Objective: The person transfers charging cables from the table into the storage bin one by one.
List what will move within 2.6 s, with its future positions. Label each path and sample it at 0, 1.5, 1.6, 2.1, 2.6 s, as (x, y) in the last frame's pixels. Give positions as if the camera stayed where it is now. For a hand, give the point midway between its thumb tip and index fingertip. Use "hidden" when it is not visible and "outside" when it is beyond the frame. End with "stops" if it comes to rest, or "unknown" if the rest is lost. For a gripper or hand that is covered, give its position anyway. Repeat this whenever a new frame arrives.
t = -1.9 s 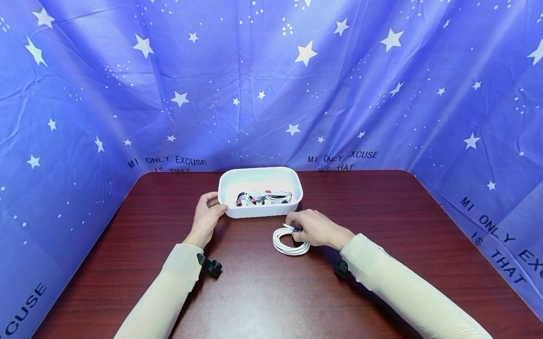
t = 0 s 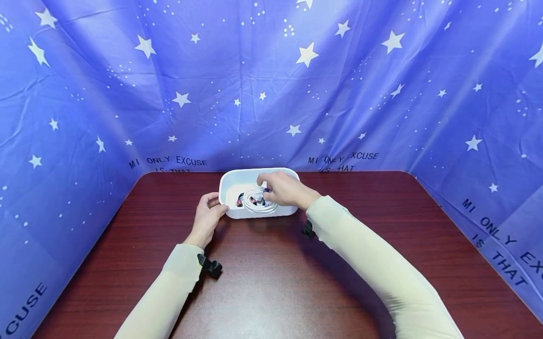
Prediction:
coiled white charging cable: (260, 201) (249, 197) stops
right hand: (269, 191) (256, 188) stops

